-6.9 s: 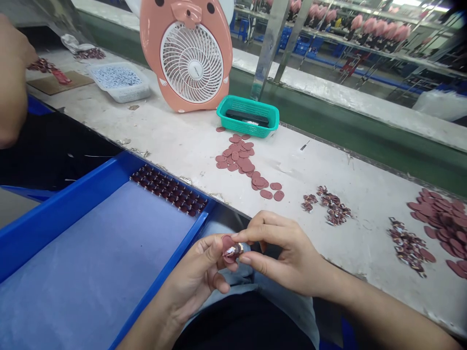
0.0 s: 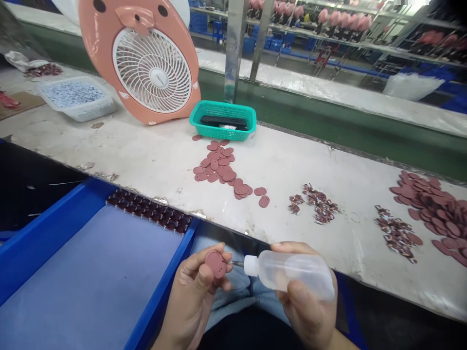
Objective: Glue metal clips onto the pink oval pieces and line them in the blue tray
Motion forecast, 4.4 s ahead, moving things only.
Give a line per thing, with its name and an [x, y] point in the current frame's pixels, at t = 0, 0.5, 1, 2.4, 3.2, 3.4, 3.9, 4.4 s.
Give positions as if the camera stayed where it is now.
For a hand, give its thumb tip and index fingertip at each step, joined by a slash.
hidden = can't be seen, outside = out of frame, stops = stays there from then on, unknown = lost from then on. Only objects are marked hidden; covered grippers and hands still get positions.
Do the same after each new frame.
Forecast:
pink oval piece: [215, 263] [199, 255] hidden [230, 277] [226, 278] [226, 276] [220, 273] [210, 239]
clear glue bottle with needle tip: [292, 273] [279, 204] [285, 218] stops
small metal clip: hidden hidden hidden [238, 281] [232, 287] [232, 285] [225, 281] [209, 251]
left hand: [209, 264]/[218, 248] [197, 251]/[198, 239] unknown
right hand: [296, 281]/[278, 249] [271, 215]/[276, 200] [286, 230]/[292, 211] [241, 282]/[238, 279] [239, 283]/[234, 291] [237, 285]/[234, 290] [229, 280]/[226, 283] [222, 251]/[213, 248]

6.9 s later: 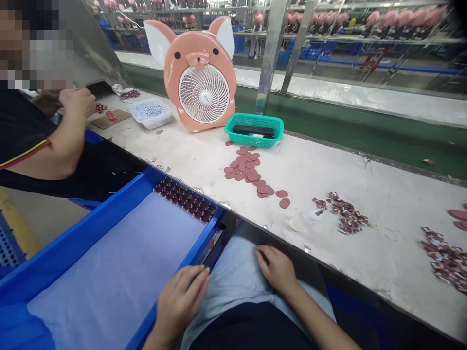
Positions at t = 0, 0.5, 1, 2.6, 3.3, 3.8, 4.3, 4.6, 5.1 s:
clear glue bottle with needle tip: [304, 219] [304, 219] [304, 219] [304, 219] [304, 219] [304, 219] [304, 219] [300, 215] [313, 228]
small pile of pink oval pieces: [246, 169] [246, 169] [246, 169] [246, 169] [246, 169] [246, 169] [250, 167] [255, 175] [251, 169]
left hand: [192, 270]/[195, 275] [179, 280]/[183, 271] [181, 277]/[185, 269] [185, 278]/[187, 271] [180, 273]/[185, 260] unknown
right hand: [251, 255]/[252, 248] [197, 253]/[197, 245] unknown

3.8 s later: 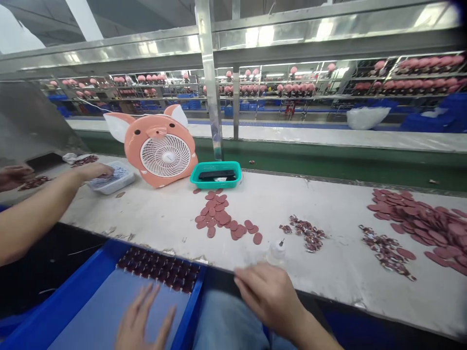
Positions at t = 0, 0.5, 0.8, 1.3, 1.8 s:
clear glue bottle with needle tip: [275, 254] [275, 254] [275, 250] [289, 260] [289, 261]
small pile of pink oval pieces: [217, 214] [222, 213] [228, 219] [223, 215] [216, 218]
right hand: [243, 273]/[236, 267] [287, 260]/[287, 246] [273, 261]/[276, 244] [284, 265]/[284, 252] [282, 265]/[283, 254]

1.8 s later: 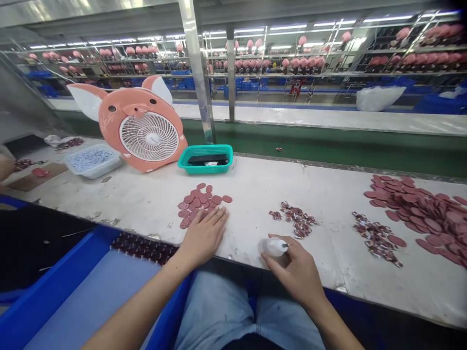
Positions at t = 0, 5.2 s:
clear glue bottle with needle tip: [272, 248] [267, 240]
right hand: [266, 252]/[268, 241] [279, 141]/[279, 143]

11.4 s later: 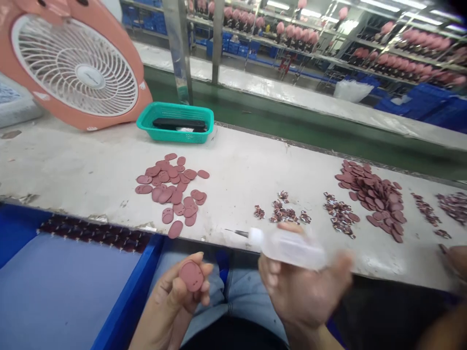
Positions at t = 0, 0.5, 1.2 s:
clear glue bottle with needle tip: [290, 248] [217, 192] [223, 197]
right hand: [330, 251]/[276, 230] [212, 201]/[223, 184] [259, 213]/[257, 216]

